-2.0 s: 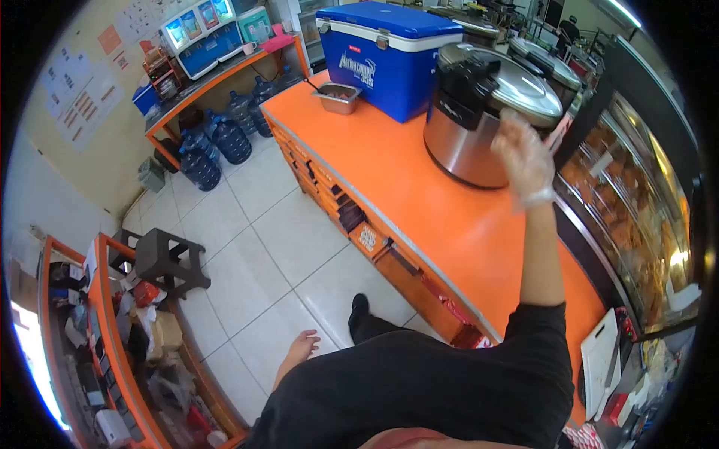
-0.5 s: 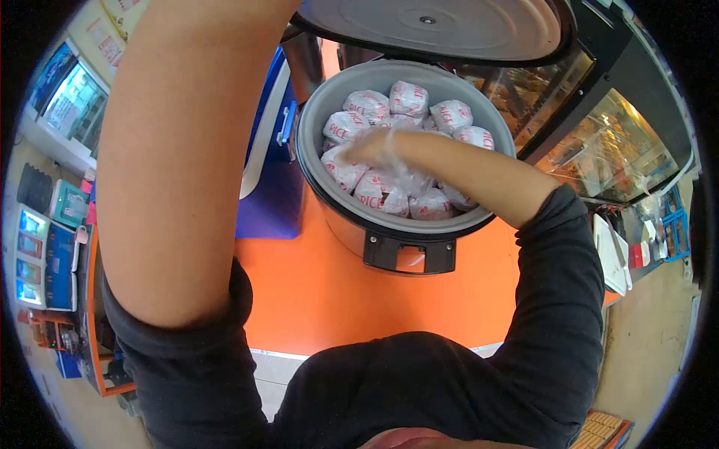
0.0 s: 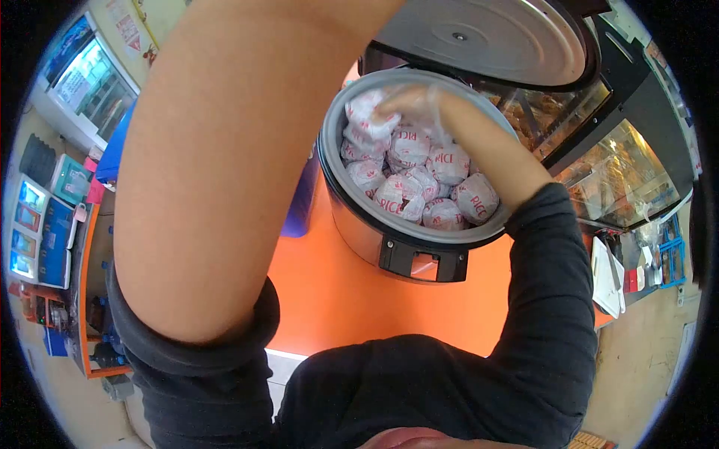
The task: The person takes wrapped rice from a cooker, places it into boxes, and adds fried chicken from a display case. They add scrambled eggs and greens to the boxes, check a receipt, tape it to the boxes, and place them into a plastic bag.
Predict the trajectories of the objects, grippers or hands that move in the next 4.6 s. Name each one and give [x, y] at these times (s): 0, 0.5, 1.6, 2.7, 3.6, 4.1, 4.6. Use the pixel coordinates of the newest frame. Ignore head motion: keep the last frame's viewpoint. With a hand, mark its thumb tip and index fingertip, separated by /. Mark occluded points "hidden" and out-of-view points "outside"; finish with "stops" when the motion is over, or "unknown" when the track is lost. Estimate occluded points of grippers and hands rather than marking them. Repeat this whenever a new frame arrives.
rice cooker lid: hidden hidden [480, 186] [468, 149] stops
wrapped rice ball: hidden hidden outside [507, 441] [529, 297] [549, 306] [549, 306]
wrapped rice ball: hidden hidden outside [510, 434] [531, 284] [545, 259] [545, 259]
red takeaway box: hidden hidden hidden hidden [485, 338] [556, 377] [483, 328]
red takeaway box: hidden hidden hidden hidden hidden [576, 400] [527, 314]

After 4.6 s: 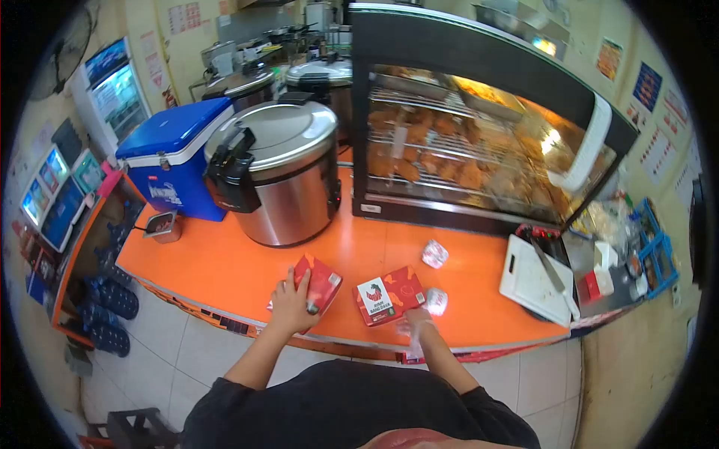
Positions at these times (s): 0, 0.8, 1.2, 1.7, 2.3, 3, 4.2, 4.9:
wrapped rice ball: [435, 301] [451, 300] [314, 291] stops
wrapped rice ball: [435, 254] [435, 254] [435, 254] [435, 254] [457, 262] [388, 315] [392, 260] [392, 260]
red takeaway box: [315, 286] [304, 299] [301, 277] [300, 268] [300, 268] [300, 268] [338, 269] [367, 258]
red takeaway box: [389, 296] [379, 284] [379, 284] [382, 286] [407, 312] [397, 292] [432, 286] [401, 240]
left hand: [322, 323]/[312, 276] [282, 281]/[288, 273] [285, 250]/[290, 241] [336, 287]/[342, 269] [390, 299]/[396, 304] [356, 263]/[355, 251] [312, 297]/[311, 284] [496, 297]/[489, 297]
right hand: [404, 315]/[405, 313] [444, 284]/[438, 284] [305, 286]/[306, 270] [410, 277]/[405, 258] [468, 253]/[453, 248] [399, 308]/[402, 305] [427, 300]/[433, 294] [567, 301]/[571, 298]

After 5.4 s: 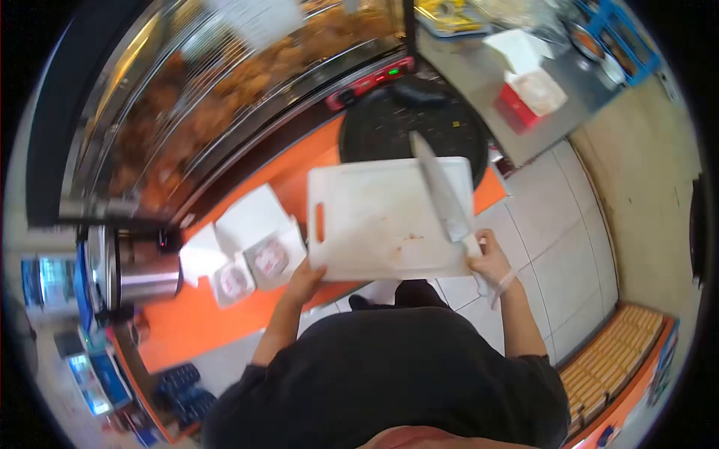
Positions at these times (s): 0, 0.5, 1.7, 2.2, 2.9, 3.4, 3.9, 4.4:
white cutting board: [389, 219] [340, 247] [333, 222] stops
white-handled knife: [446, 202] [389, 253] [327, 218] stops
sliding glass display door: hidden [277, 75] [295, 6] [231, 46] [189, 91] stops
left hand: [327, 262]/[328, 247] [269, 258]/[273, 249] [303, 264]/[298, 260] [291, 272]/[283, 266] [302, 276]/[305, 276] [306, 316]/[304, 314] [329, 334]/[324, 332] [343, 336]/[338, 334]
right hand: [468, 255]/[474, 236] [389, 320]/[404, 297] [358, 5]/outside [287, 35]/[288, 29] [283, 115]/[273, 109] outside [306, 1]/outside [296, 1]/outside

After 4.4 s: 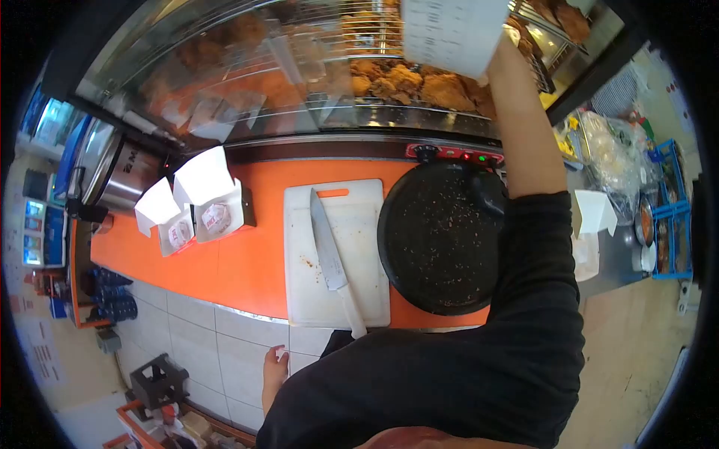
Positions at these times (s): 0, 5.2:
right hand: [454, 31]/[456, 22] [489, 227]/[500, 193]

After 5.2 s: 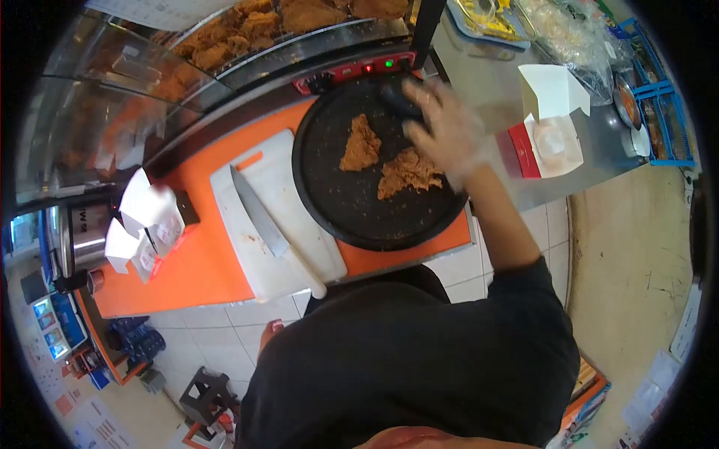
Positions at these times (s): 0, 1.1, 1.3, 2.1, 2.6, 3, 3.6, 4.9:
red takeaway box: [155, 213] [155, 213] [155, 213] [155, 213] [155, 213] [155, 213] [155, 213] [174, 222]
black stone pestle: [401, 101] [358, 136] [356, 118] [412, 155] [443, 159] [423, 95] [423, 112] [423, 112]
fried chicken piece: [409, 173] [409, 173] [409, 173] [409, 173] [409, 173] [409, 173] [408, 180] [187, 234]
right hand: [408, 137]/[405, 94] [348, 150]/[362, 117] [325, 140]/[346, 106] [403, 169]/[422, 132] [424, 177]/[445, 149] [420, 119]/[407, 91] [422, 200]/[399, 169] [188, 253]/[190, 241]

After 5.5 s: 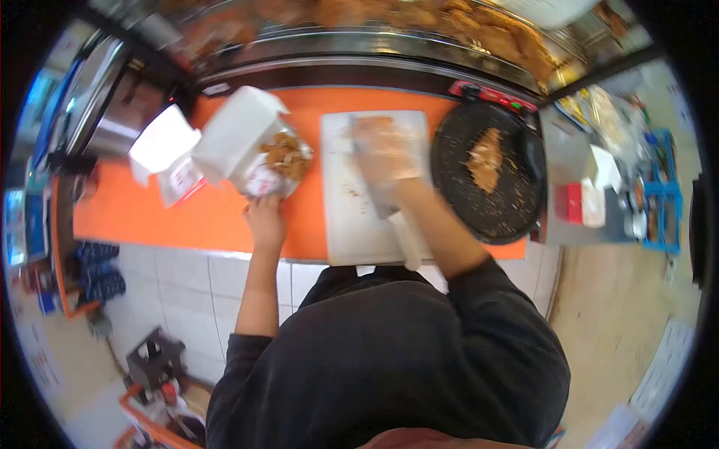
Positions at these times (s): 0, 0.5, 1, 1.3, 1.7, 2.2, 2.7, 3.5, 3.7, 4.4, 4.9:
wrapped rice ball: [185, 177] [185, 177] [185, 177] [185, 177] [185, 177] [185, 177] [200, 221] [254, 206] [425, 192] [571, 174] [571, 174]
wrapped rice ball: [263, 180] [263, 180] [263, 180] [263, 180] [263, 180] [263, 180] [270, 203] [504, 177] [563, 181] [601, 200] [601, 200]
red takeaway box: [169, 157] [169, 157] [180, 191] [195, 212] [192, 213] [195, 208] [193, 210] [262, 181] [459, 163] [589, 172] [589, 172]
red takeaway box: [256, 146] [251, 171] [251, 171] [251, 171] [251, 171] [257, 169] [253, 170] [507, 150] [563, 167] [594, 197] [609, 202]
fried chicken piece: [285, 156] [285, 156] [285, 156] [285, 156] [285, 156] [285, 156] [279, 172] [532, 188] [575, 198] [604, 208] [604, 208]
triangular fried chicken piece: [485, 161] [477, 149] [333, 146] [205, 226] [223, 218] [228, 217] [224, 226] [287, 209] [405, 198] [584, 192] [584, 192]
left hand: [279, 211]/[277, 196] [202, 211]/[188, 202] [173, 234]/[176, 230] [182, 255]/[183, 250] [187, 256]/[186, 252] [190, 241]/[193, 240] [189, 242]/[190, 238] [229, 221]/[226, 218] [410, 208]/[389, 205] [612, 165]/[607, 148] outside
right hand: [357, 162]/[355, 142] [482, 173]/[472, 134] [323, 182]/[311, 132] [200, 247]/[190, 230] [222, 234]/[220, 230] [296, 188]/[297, 182] [296, 157]/[293, 143] [547, 196]/[537, 203] [580, 212]/[576, 212] [607, 212]/[606, 210] [615, 236]/[616, 233]

